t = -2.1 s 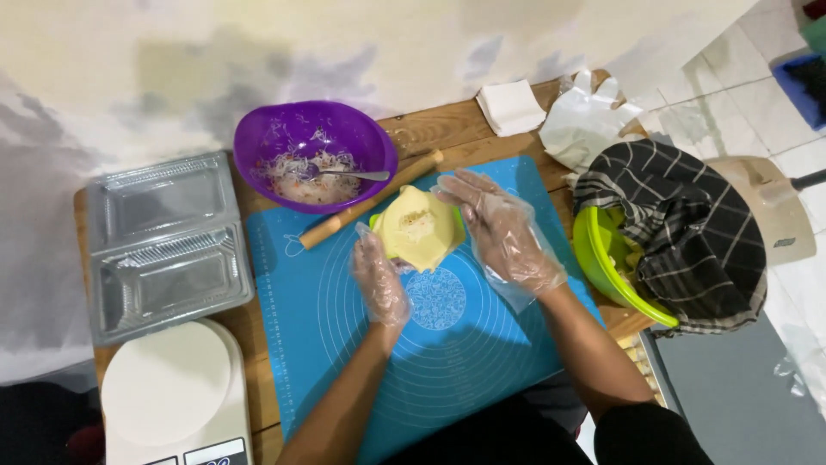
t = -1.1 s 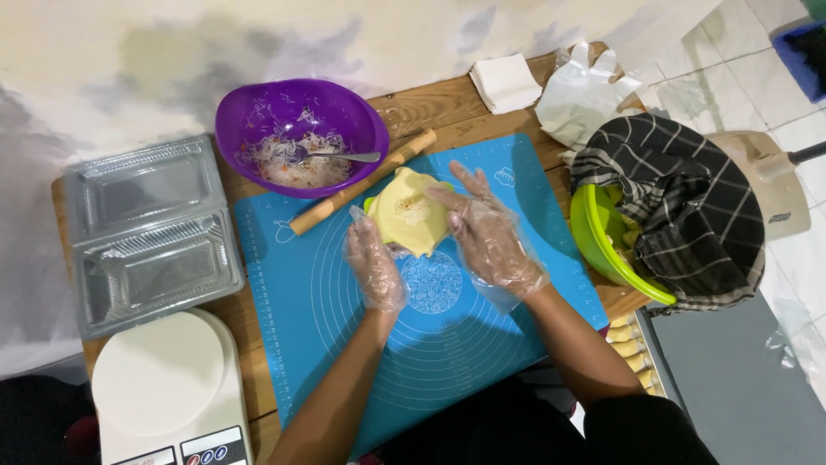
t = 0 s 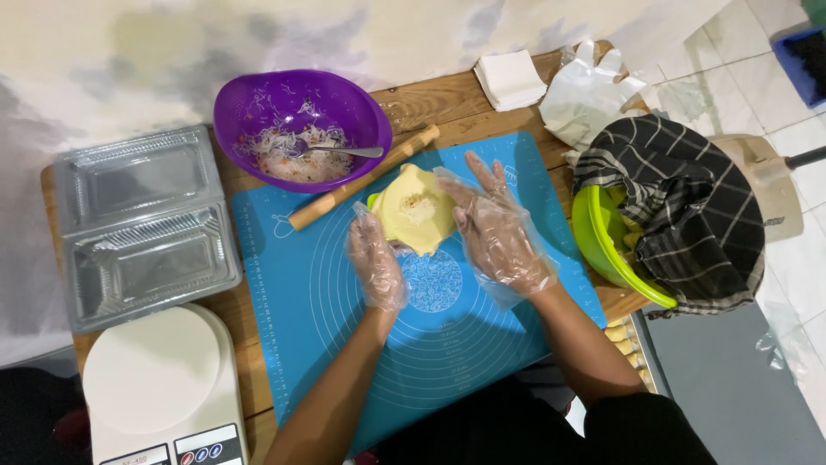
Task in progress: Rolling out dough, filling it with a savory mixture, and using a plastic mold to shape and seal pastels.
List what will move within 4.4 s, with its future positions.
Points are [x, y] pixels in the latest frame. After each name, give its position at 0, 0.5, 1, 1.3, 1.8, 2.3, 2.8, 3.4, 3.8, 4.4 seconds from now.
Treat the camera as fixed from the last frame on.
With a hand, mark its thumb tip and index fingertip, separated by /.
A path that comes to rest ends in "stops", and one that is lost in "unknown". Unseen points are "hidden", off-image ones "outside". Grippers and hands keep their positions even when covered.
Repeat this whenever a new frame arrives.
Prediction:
lime green plastic pastel mold: [413, 208] [413, 205] [413, 203] [414, 206] [414, 205] [417, 199] [425, 203] [433, 208] [440, 203] [439, 208]
filled pastel dough: [416, 208] [416, 205] [413, 204] [415, 206] [414, 207] [419, 201] [425, 203] [434, 210] [440, 204] [442, 210]
left hand: [366, 208]/[384, 215] [366, 205]/[386, 212] [365, 206]/[386, 211] [368, 202]/[382, 207] [374, 199]/[392, 211] [373, 203]/[396, 216] [369, 203]/[393, 217] [390, 210]/[398, 221] [400, 216]/[404, 223] [419, 221]/[412, 221]
right hand: [452, 206]/[453, 213] [452, 217]/[441, 200] [444, 231]/[436, 202] [437, 243]/[422, 209] [439, 231]/[423, 200] [477, 245]/[450, 202] [509, 197]/[490, 177] [485, 201]/[480, 182] [487, 196]/[483, 177] [456, 215]/[466, 179]

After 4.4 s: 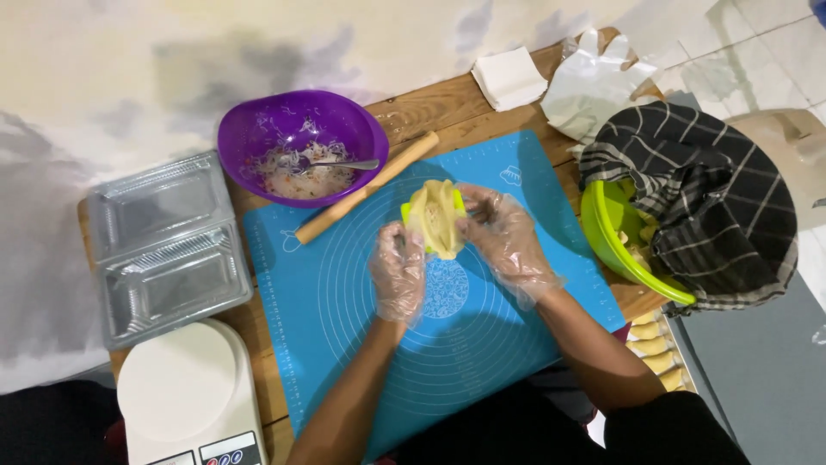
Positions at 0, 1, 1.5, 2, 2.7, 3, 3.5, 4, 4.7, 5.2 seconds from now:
lime green plastic pastel mold: [434, 216] [434, 223] [430, 238] [417, 228] [399, 238] [392, 228] [387, 236] [383, 233] [402, 233] [399, 228]
filled pastel dough: [436, 217] [427, 218] [428, 237] [414, 230] [393, 246] [387, 237] [384, 246] [378, 238] [398, 236] [396, 233]
left hand: [415, 230]/[409, 230] [437, 249]/[409, 212] [458, 255]/[433, 218] [442, 249]/[402, 223] [417, 244]/[392, 227] [413, 240]/[380, 222] [409, 249]/[377, 229] [403, 242]/[373, 226] [428, 244]/[390, 230] [415, 242]/[384, 219]
right hand: [448, 222]/[457, 186] [441, 204]/[439, 198] [404, 190]/[434, 214] [433, 157]/[416, 198] [382, 186]/[409, 212] [380, 182]/[401, 207] [389, 192]/[395, 204] [380, 184]/[392, 189] [422, 176]/[409, 213] [411, 173]/[419, 206]

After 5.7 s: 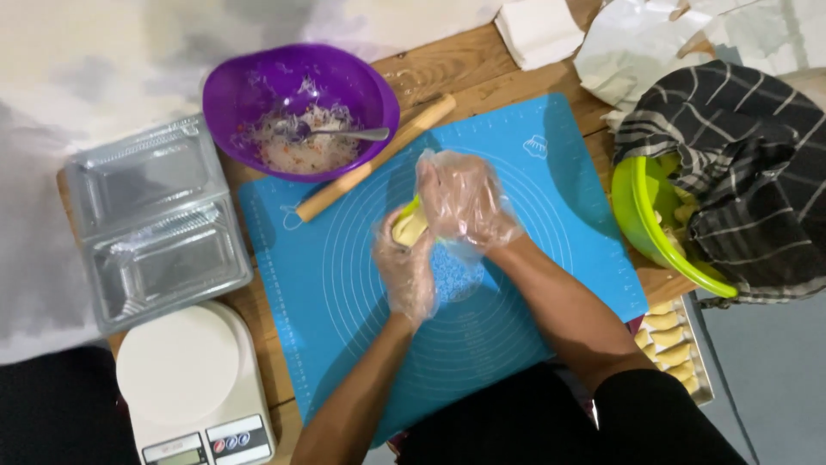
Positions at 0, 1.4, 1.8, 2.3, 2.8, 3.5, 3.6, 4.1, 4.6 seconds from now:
lime green plastic pastel mold: [414, 221] [447, 243] [446, 231] [449, 238] [431, 242] [422, 238] [415, 233] [407, 231] [403, 226]
filled pastel dough: [410, 227] hidden [432, 213] [443, 224] [454, 236] hidden hidden hidden hidden
scrap of excess dough: hidden hidden hidden hidden [456, 211] [451, 255] [428, 267] [440, 265] [442, 299]
left hand: [437, 231]/[405, 209] [491, 240]/[468, 210] [474, 233]/[444, 210] [480, 240]/[447, 217] [441, 225]/[434, 206] [415, 216]/[421, 195] [401, 215]/[409, 193] [385, 209]/[403, 205] [371, 216]/[390, 209]
right hand: [410, 172]/[430, 199] [417, 184]/[439, 198] [423, 230]/[442, 217] [432, 198]/[454, 206] [439, 194]/[441, 204] [457, 256]/[448, 250] [455, 267]/[445, 260] [430, 279]/[425, 247] [448, 303]/[438, 296]

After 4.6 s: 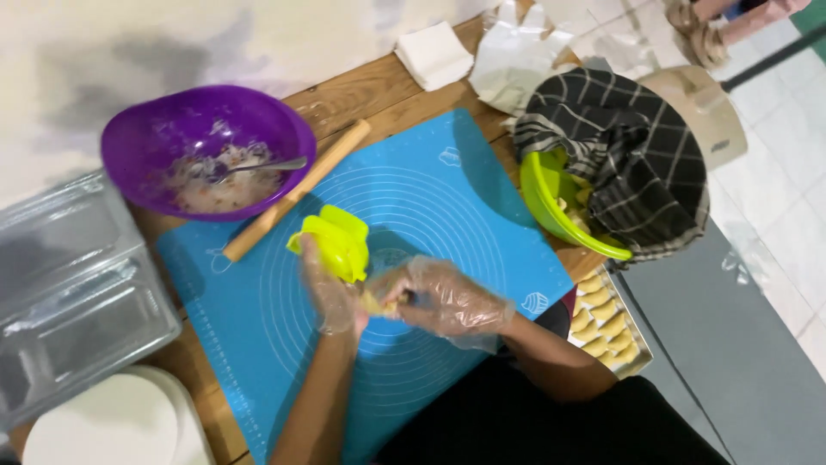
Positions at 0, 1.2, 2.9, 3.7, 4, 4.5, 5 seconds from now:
lime green plastic pastel mold: [334, 243] [378, 243] [389, 249] [381, 250] [373, 252] [385, 231] [375, 232]
left hand: [300, 237]/[320, 229] [410, 244]/[364, 213] [394, 241]/[379, 216] [428, 262]/[386, 230] [420, 261]/[387, 236] [417, 260]/[386, 242] [417, 255]/[392, 241]
right hand: [384, 307]/[373, 301] [389, 235]/[385, 229] [472, 225]/[465, 221] [373, 183]/[377, 234] [363, 186]/[369, 232] [384, 188]/[383, 209] [359, 171]/[384, 211]

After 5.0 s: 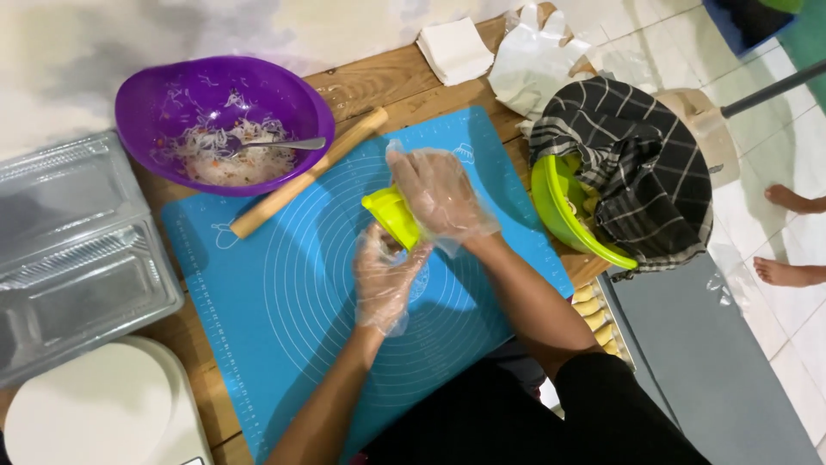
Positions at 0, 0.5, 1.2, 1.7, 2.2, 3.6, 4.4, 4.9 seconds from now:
lime green plastic pastel mold: [394, 216] [397, 223] [373, 209] [364, 218] [356, 218] [360, 205] [393, 156] [333, 202]
filled pastel dough: hidden hidden hidden hidden [355, 217] [359, 211] [419, 191] [482, 272]
left hand: [432, 244]/[408, 227] [428, 245]/[400, 219] [352, 211]/[360, 180] [357, 216]/[382, 194] [343, 218]/[367, 199] [329, 209]/[347, 193] [389, 162]/[379, 161] [329, 218]/[322, 194]
right hand: [387, 151]/[405, 196] [391, 173]/[396, 189] [384, 219]/[399, 225] [365, 235]/[379, 207] [377, 226]/[376, 187] [405, 196]/[399, 176] [445, 174]/[402, 175] [513, 234]/[457, 242]

